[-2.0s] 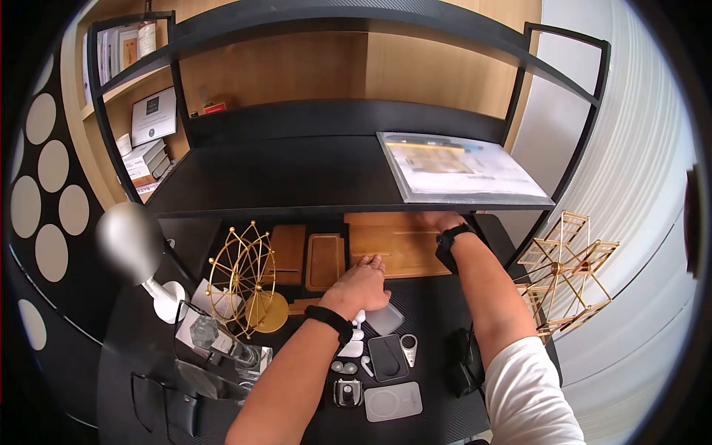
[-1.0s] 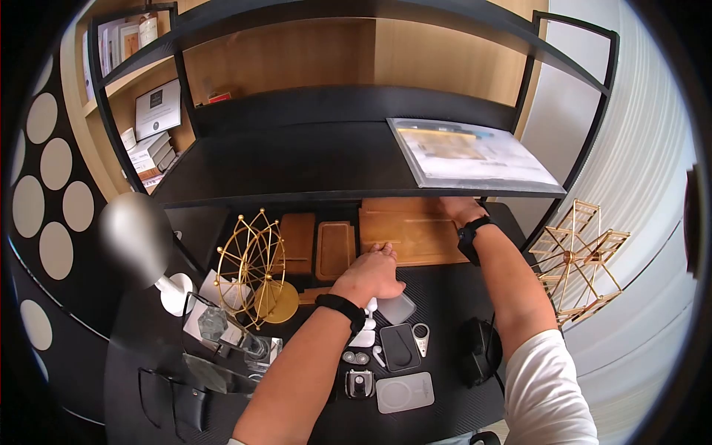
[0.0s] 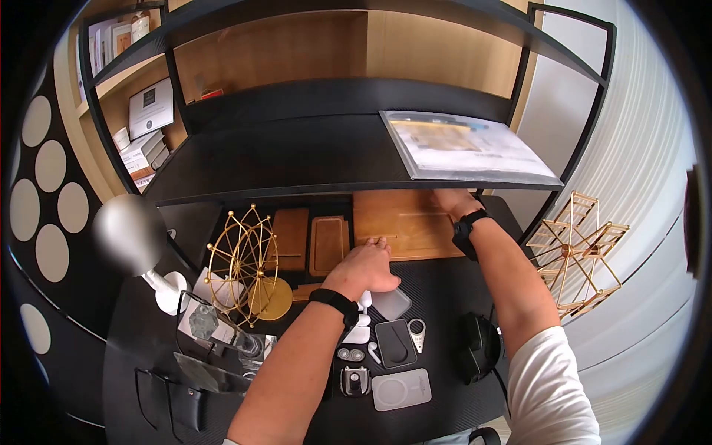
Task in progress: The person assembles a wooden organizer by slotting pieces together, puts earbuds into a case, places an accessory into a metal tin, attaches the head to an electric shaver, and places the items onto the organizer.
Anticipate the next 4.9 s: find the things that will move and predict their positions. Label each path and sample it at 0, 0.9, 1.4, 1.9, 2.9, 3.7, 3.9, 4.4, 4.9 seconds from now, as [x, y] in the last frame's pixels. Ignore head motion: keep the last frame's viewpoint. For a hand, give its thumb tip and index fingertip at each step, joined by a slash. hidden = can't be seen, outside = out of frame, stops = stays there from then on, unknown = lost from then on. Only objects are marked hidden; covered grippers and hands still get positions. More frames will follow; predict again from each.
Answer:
black headphones: [477, 347] [477, 347] [477, 347] [479, 343] [473, 294] [468, 294] [471, 288] [466, 295] [456, 265]
right hand: [428, 184]/[425, 171] [436, 193]/[432, 177] [451, 222]/[441, 206] [463, 381]/[484, 367] [489, 322]/[500, 298] [486, 314]/[497, 299] [490, 318]/[502, 302] [480, 322]/[497, 304] [459, 293]/[481, 282]

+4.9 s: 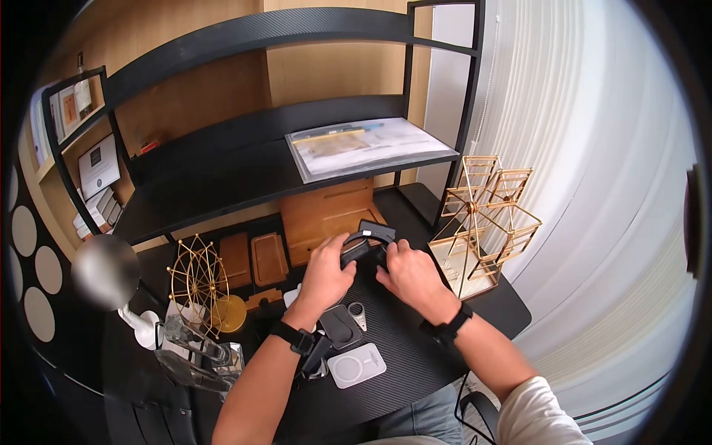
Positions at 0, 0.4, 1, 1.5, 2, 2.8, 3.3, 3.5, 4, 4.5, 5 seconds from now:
black headphones: [368, 246] [375, 213] [382, 201] stops
left hand: [355, 261]/[347, 234] [339, 255]/[331, 238] [331, 272]/[317, 262] [325, 273]/[317, 262] [330, 275]/[316, 256] [331, 267]/[312, 252] [281, 275]/[273, 271] [274, 281]/[273, 275] [273, 281]/[272, 278] [269, 285]/[269, 278] [286, 272]/[280, 271]
right hand: [380, 269]/[398, 255] [386, 228]/[396, 220] [389, 219]/[400, 210] [385, 211]/[396, 202] [347, 247]/[349, 237] [368, 239]/[365, 231] [330, 245]/[328, 238] [331, 249]/[329, 242] [321, 256]/[319, 250] [299, 278]/[298, 270] [283, 263]/[287, 249]

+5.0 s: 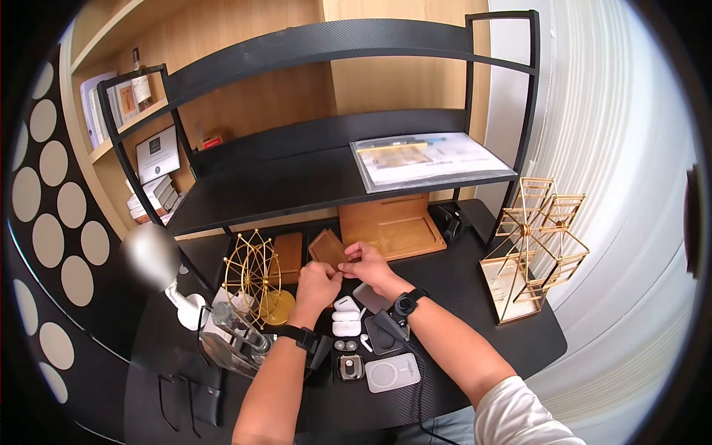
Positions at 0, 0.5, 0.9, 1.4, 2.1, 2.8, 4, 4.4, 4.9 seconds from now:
small wooden tray: [329, 251] [395, 247] [377, 243] [404, 218] [397, 213] [400, 212] [407, 209] stops
narrow slotted wooden board: [287, 257] [287, 257] [287, 257] [287, 257] [287, 257] [287, 257] [312, 247] [375, 224] [345, 225]
left hand: [339, 275]/[334, 273] [381, 257]/[351, 225] [365, 245]/[353, 236] [380, 276]/[370, 274] [378, 281]/[369, 269] [378, 282]/[369, 268] [326, 265]/[298, 241] [384, 256]/[354, 221] [337, 230]/[335, 226]
right hand: [337, 265]/[343, 253] [413, 223]/[415, 221] [401, 249]/[396, 224] [417, 223]/[414, 217] [411, 214]/[404, 206] [416, 222]/[409, 206] [407, 238]/[408, 238] [374, 242]/[374, 247] [394, 235]/[395, 231]

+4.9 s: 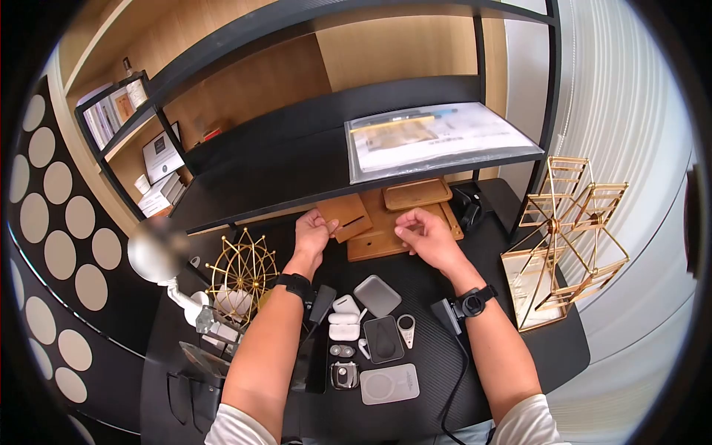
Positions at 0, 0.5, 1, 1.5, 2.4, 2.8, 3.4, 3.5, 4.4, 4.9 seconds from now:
narrow slotted wooden board: [345, 216] [361, 214] stops
small notched wooden piece: hidden hidden hidden [322, 301] [366, 262] [357, 236] [348, 232] stops
left hand: [337, 221]/[335, 217] [350, 222]/[349, 220] [351, 224]/[345, 220] [314, 305]/[318, 283] [360, 291]/[349, 262] [407, 424]/[409, 418] [362, 388]/[366, 389] [359, 385]/[363, 387] [320, 367]/[328, 367] [322, 314]/[323, 302]
right hand: [397, 228]/[400, 221] [416, 222]/[415, 222] [412, 225]/[412, 225] [406, 228]/[407, 228] [391, 262]/[388, 253] [392, 236]/[390, 231] [382, 228]/[378, 223] [382, 226]/[377, 222] [355, 231]/[365, 225] [358, 322]/[351, 299]

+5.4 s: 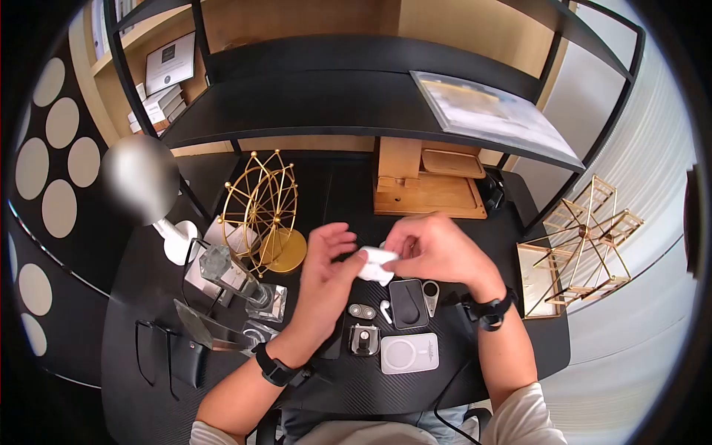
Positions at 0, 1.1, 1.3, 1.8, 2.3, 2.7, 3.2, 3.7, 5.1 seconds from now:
wide white earbud case: [377, 265] [477, 172] [478, 164] stops
square white earbud case: [369, 263] [369, 263] [369, 263] [369, 263] [369, 263] [373, 252] [365, 252] [366, 268] [331, 250]
left hand: [361, 255]/[348, 228] [377, 269]/[372, 243] [379, 272]/[378, 249] [369, 262]/[368, 246] [345, 246]/[341, 228] [357, 255]/[345, 230] [355, 252]/[342, 227] [349, 244]/[374, 249] [310, 228]/[327, 233]
right hand: [393, 267]/[396, 254] [480, 178]/[484, 171] [481, 170]/[482, 157] [479, 173]/[478, 160] [384, 272]/[366, 237] [382, 253]/[373, 231] [377, 264]/[364, 238] [391, 268]/[371, 251] [386, 305]/[382, 291]

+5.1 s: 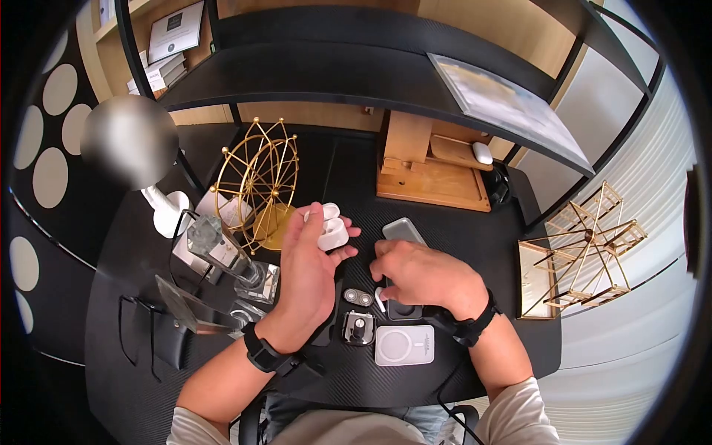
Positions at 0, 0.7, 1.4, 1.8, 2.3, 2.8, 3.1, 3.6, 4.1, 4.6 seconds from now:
square white earbud case: [332, 229] [359, 239] [360, 242] [363, 244] [369, 254] stops
white stemmed earbud: [379, 297] [381, 231] [371, 244] [373, 248] hidden hidden hidden hidden hidden hidden
left hand: [312, 204]/[330, 210] [337, 219]/[358, 219] [338, 222]/[365, 220] [340, 223]/[368, 220] [340, 222]/[376, 228] [333, 217]/[375, 226] [333, 216]/[376, 226] [331, 216]/[373, 219] [329, 217]/[372, 222] [318, 211]/[371, 215]
right hand: [385, 293]/[382, 278] [391, 244]/[396, 226] [383, 260]/[385, 242] [383, 258]/[380, 243] [394, 258]/[380, 243] [408, 242]/[385, 217] [394, 242]/[388, 225] [380, 263]/[395, 247] [380, 259]/[398, 244] [385, 271]/[373, 230]

